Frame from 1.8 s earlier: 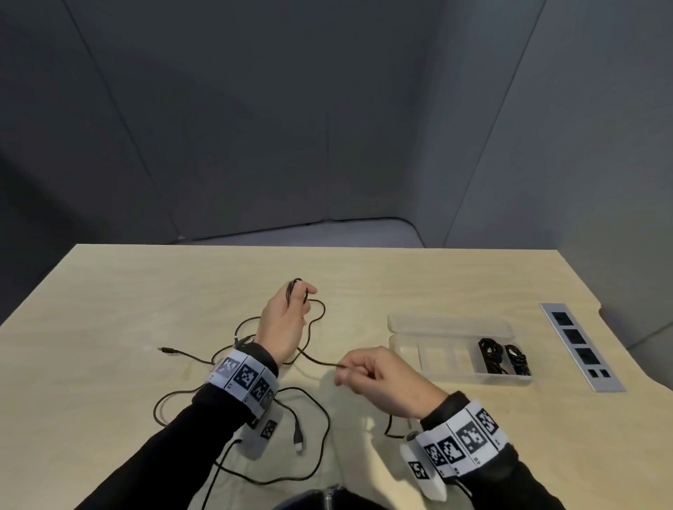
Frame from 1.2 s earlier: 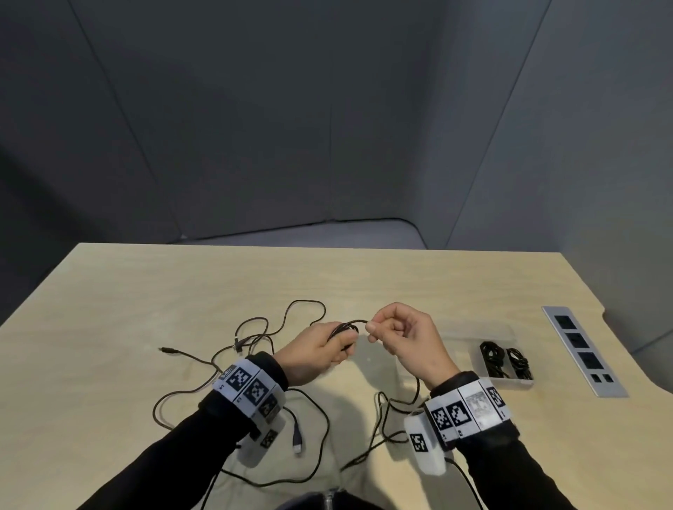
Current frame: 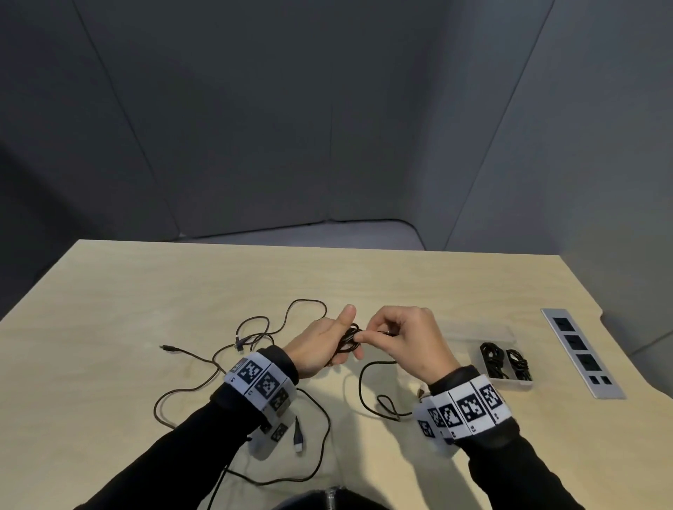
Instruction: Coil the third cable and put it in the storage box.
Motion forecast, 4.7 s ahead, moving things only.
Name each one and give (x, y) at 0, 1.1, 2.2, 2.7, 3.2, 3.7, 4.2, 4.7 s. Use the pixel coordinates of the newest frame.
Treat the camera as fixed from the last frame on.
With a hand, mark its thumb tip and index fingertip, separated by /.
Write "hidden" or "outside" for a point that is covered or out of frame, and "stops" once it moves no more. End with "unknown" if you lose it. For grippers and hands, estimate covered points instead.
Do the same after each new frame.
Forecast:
black USB cable: (351, 339) (297, 300) (289, 311) (291, 331) (320, 345) (299, 322) (306, 339) (325, 364)
left hand: (354, 302)/(361, 355) (285, 268)/(300, 276) (294, 280)/(314, 290) (293, 281)/(300, 303) (339, 352)/(327, 364) (293, 293)/(318, 308) (304, 307)/(308, 340) (320, 326)/(318, 371)
right hand: (354, 334)/(367, 336) (352, 348)/(341, 363) (358, 327)/(350, 324) (323, 354)/(314, 358) (334, 334)/(334, 335) (340, 345)/(338, 353) (332, 353)/(324, 355) (320, 348)/(318, 344)

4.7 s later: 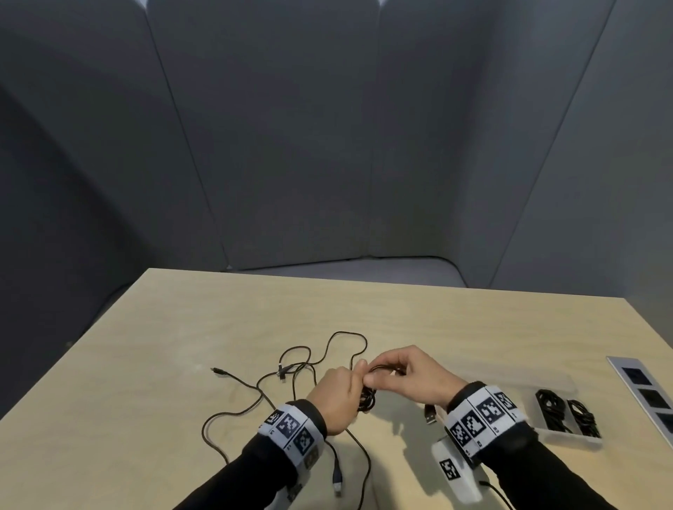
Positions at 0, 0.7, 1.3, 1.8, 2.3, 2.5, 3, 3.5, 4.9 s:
black USB cable: (368, 395) (372, 382) (362, 369) (361, 294) (379, 364) (372, 330) (372, 395) (380, 401) (515, 395)
left hand: (364, 356)/(361, 403) (379, 349)/(381, 367) (353, 377)/(339, 368) (353, 303)/(342, 301) (362, 358)/(353, 360) (362, 337)/(350, 341) (352, 384)/(356, 384) (365, 404)/(365, 395) (308, 414)/(309, 419)
right hand: (364, 378)/(362, 375) (374, 361)/(364, 358) (398, 356)/(397, 373) (368, 343)/(358, 337) (370, 329)/(368, 329) (378, 339)/(374, 347) (385, 390)/(379, 391) (382, 399)/(378, 394) (532, 417)/(534, 421)

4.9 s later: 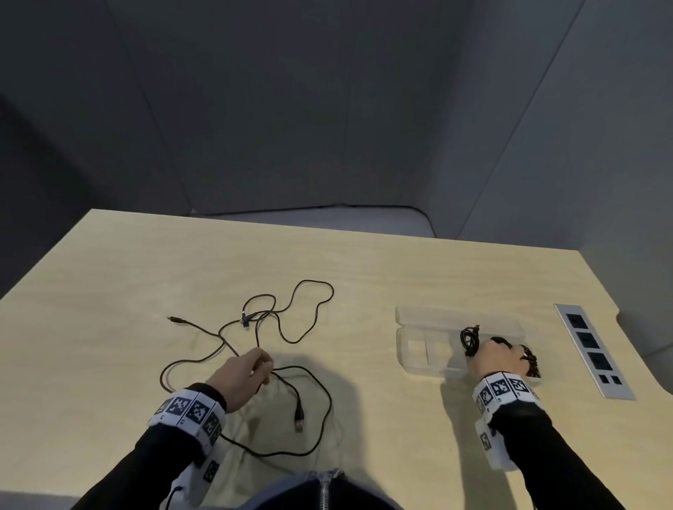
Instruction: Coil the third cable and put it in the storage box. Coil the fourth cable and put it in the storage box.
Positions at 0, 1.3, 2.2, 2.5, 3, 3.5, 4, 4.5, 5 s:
black USB cable: (470, 340) hidden (375, 374) (371, 368) (407, 348) (443, 327) stops
black USB cable: (286, 370) (286, 370) (286, 370) (286, 370) (246, 383) (258, 384) (256, 362) (335, 325) (316, 389)
clear plastic storage box: (463, 343) (374, 374) (369, 361) (369, 360) (429, 321) (431, 335) stops
left hand: (271, 361)/(272, 365) (357, 380)/(356, 371) (368, 352)/(368, 343) (351, 366)/(364, 352) (256, 400)/(262, 377) (261, 397)/(244, 393) (358, 376)/(343, 289) (289, 334)/(286, 330) (282, 319)/(287, 324)
right hand: (482, 359)/(484, 362) (377, 385)/(380, 383) (376, 379)/(377, 385) (368, 398)/(378, 400) (418, 319)/(420, 304) (337, 424)/(320, 408) (340, 315)/(346, 329) (517, 239)/(507, 253) (460, 336)/(467, 352)

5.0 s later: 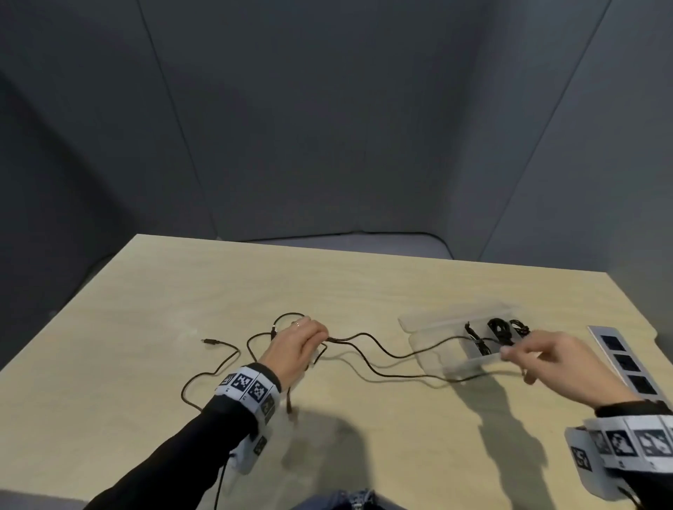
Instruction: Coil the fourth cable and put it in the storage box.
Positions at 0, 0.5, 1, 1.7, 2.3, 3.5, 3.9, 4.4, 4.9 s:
black USB cable: (394, 363) (393, 358) (394, 375) (389, 372) (365, 351) (376, 359) (361, 337) (355, 364) (361, 359)
left hand: (322, 331)/(325, 337) (369, 339)/(363, 332) (388, 344)/(384, 306) (338, 321)/(353, 325) (334, 300)/(339, 308) (391, 338)/(386, 359) (346, 295)/(359, 311) (347, 299)/(354, 300) (343, 305)/(353, 329)
right hand: (498, 346)/(506, 363) (399, 339)/(393, 354) (401, 329)/(389, 333) (455, 386)/(441, 349) (374, 353)/(374, 385) (399, 330)/(395, 340) (391, 343)/(390, 346) (367, 379)/(360, 391) (388, 348)/(380, 352)

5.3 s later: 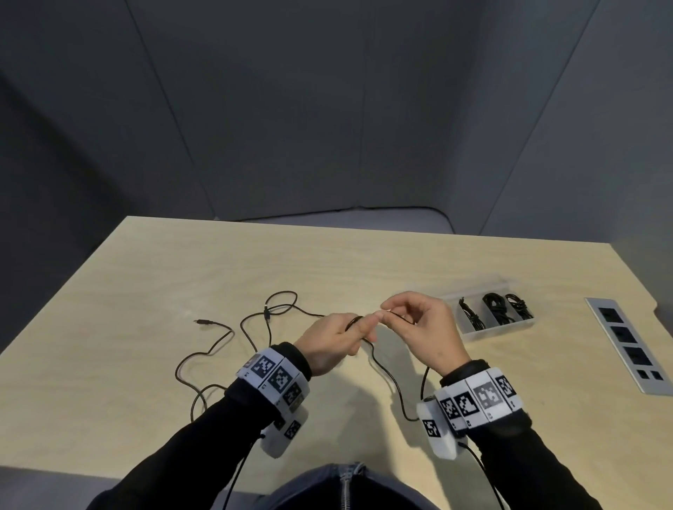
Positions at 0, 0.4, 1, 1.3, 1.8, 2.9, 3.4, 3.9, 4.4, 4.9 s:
black USB cable: (365, 334) (345, 319) (328, 309) (355, 332) (368, 321) (362, 336) (350, 312) (334, 333) (357, 320) (347, 295)
left hand: (374, 315)/(373, 342) (347, 288)/(353, 309) (319, 269)/(340, 288) (347, 307)/(360, 322) (369, 305)/(365, 327) (374, 311)/(367, 346) (349, 286)/(365, 295) (323, 264)/(335, 281) (362, 291)/(365, 327) (350, 266)/(364, 271)
right hand: (375, 314)/(379, 309) (382, 317)/(383, 318) (354, 357)/(349, 365) (373, 321)/(371, 322) (391, 308)/(399, 310) (376, 308)/(385, 331) (383, 321)/(383, 334) (381, 352)/(377, 363) (378, 308)/(369, 308) (387, 288)/(389, 292)

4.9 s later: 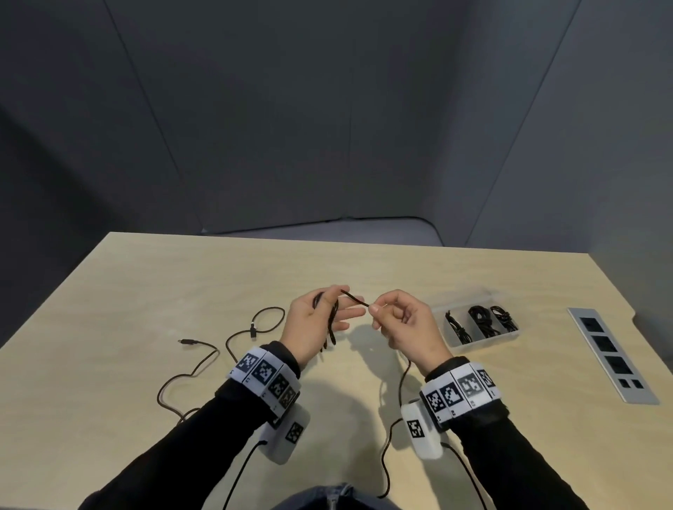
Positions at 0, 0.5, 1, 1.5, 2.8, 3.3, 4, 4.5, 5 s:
black USB cable: (332, 314) (306, 294) (343, 335) (316, 321) (346, 348) (343, 323) (335, 277) (344, 333) (327, 350)
left hand: (335, 285)/(349, 290) (294, 256)/(311, 259) (361, 305)/(358, 333) (320, 287)/(337, 291) (347, 315)/(346, 289) (349, 335)/(335, 334) (330, 287)/(320, 289) (330, 330)/(324, 317) (324, 346)/(318, 341)
right hand: (372, 306)/(374, 310) (351, 316)/(362, 331) (352, 312)/(352, 314) (383, 306)/(378, 306) (340, 338)/(333, 340) (345, 311)/(340, 312) (345, 299)/(334, 300) (332, 317)/(330, 315) (335, 341)/(334, 343)

